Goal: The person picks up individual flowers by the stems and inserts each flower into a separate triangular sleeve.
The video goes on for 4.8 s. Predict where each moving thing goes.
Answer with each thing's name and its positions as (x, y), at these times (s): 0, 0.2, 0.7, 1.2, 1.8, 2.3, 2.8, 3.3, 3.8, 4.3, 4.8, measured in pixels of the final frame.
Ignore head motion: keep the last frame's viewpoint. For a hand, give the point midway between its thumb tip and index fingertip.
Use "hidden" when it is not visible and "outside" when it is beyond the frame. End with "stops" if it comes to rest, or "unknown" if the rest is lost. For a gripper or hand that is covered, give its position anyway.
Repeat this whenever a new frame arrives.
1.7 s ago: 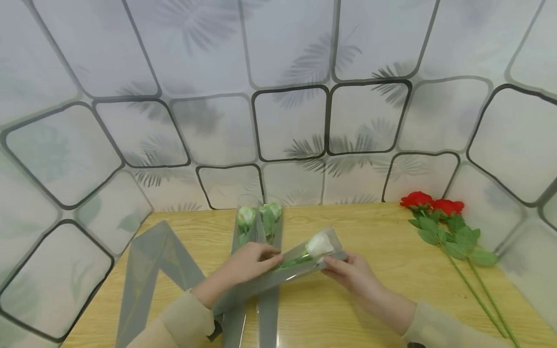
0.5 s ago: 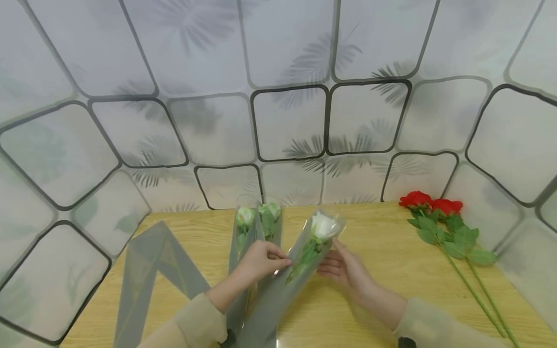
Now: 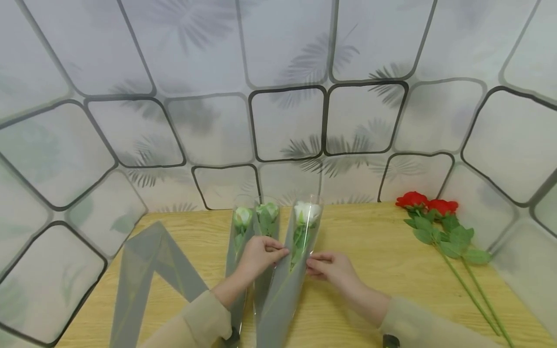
left hand: (286, 251) (286, 250) (285, 248) (284, 252) (281, 247) (279, 246) (277, 246) (273, 255) (252, 266) (215, 264) (176, 270)
right hand: (306, 260) (306, 255) (307, 251) (304, 251) (302, 244) (301, 243) (307, 243) (309, 254) (305, 263) (294, 266) (286, 266)

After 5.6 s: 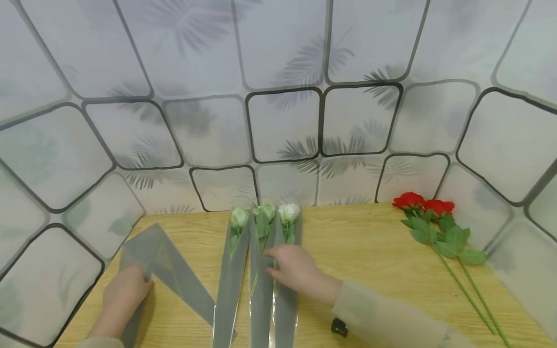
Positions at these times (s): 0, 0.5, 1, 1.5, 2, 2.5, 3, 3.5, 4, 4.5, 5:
gray triangular flower sleeve: (134, 271) (140, 272) (158, 286) (188, 286) (219, 280) (234, 272) (246, 257) (249, 255) (250, 262) (248, 267) (245, 270)
left hand: (148, 285) (146, 281) (167, 259) (202, 247) (232, 237) (256, 245) (263, 254) (265, 260) (274, 256) (299, 241) (304, 247)
right hand: (265, 263) (258, 270) (257, 271) (258, 270) (261, 258) (282, 231) (306, 223) (311, 234) (307, 241) (303, 249) (302, 252)

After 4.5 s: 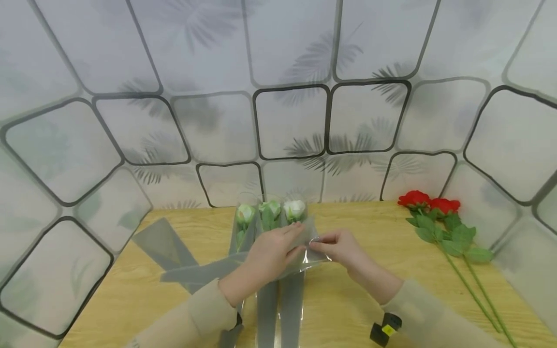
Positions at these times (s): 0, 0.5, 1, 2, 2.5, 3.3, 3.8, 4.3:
gray triangular flower sleeve: (256, 262) (253, 265) (250, 267) (250, 275) (250, 274) (248, 278) (244, 282) (241, 284)
left hand: (305, 237) (310, 244) (310, 247) (305, 243) (305, 244) (302, 248) stops
right hand: (309, 245) (308, 248) (309, 249) (319, 253) (324, 256) (332, 254) (377, 246) (420, 245)

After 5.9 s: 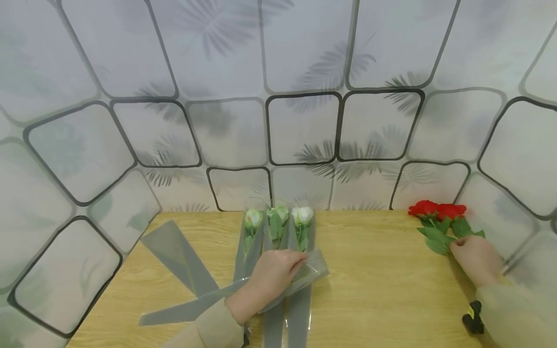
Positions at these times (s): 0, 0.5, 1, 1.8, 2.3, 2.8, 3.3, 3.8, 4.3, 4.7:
red rose with leafy stem: (446, 242) (441, 241) (440, 241) (435, 239) (434, 242) (440, 239) (442, 233) (425, 218) (406, 201) (394, 195)
right hand: (454, 245) (442, 238) (438, 232) (429, 231) (436, 230) (436, 223) (438, 212) unknown

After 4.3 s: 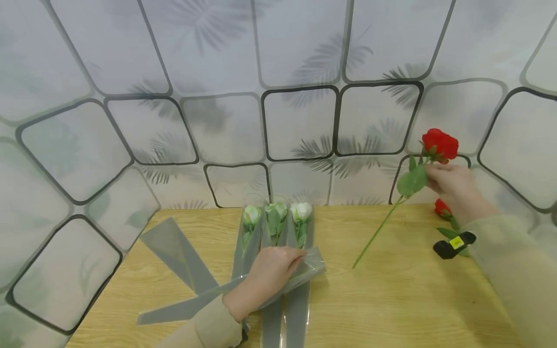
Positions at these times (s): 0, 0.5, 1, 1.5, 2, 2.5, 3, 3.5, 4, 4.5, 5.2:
gray triangular flower sleeve: (243, 289) (241, 289) (243, 289) (244, 288) (247, 285) (248, 278) (250, 274) (253, 276) (255, 267) (261, 249) (253, 270)
red rose with leafy stem: (404, 197) (391, 191) (379, 193) (360, 205) (345, 219) (332, 232) (325, 237) (313, 248) (310, 246) (311, 246) (306, 246)
left hand: (305, 256) (303, 255) (305, 252) (303, 244) (305, 238) (306, 238) (309, 237) (313, 234) (317, 235) (319, 236) (312, 234)
right hand: (422, 166) (414, 162) (402, 165) (386, 176) (366, 190) (355, 205) (348, 213) (334, 230) (323, 240) (319, 244) (326, 238)

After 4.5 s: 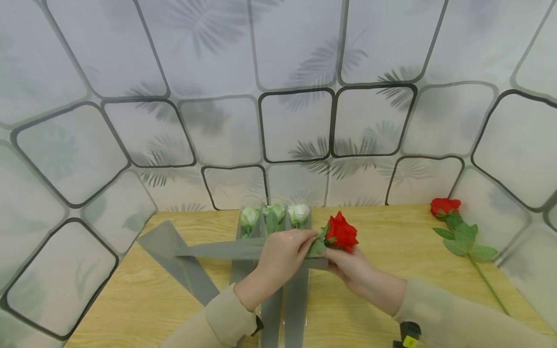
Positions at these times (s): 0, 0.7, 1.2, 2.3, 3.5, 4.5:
gray triangular flower sleeve: (259, 250) (251, 271) (248, 269) (247, 268) (253, 259) (254, 260)
left hand: (317, 237) (309, 234) (304, 229) (308, 233) (316, 233) (316, 235)
right hand: (316, 245) (323, 238) (341, 237) (331, 240) (321, 251) (322, 250)

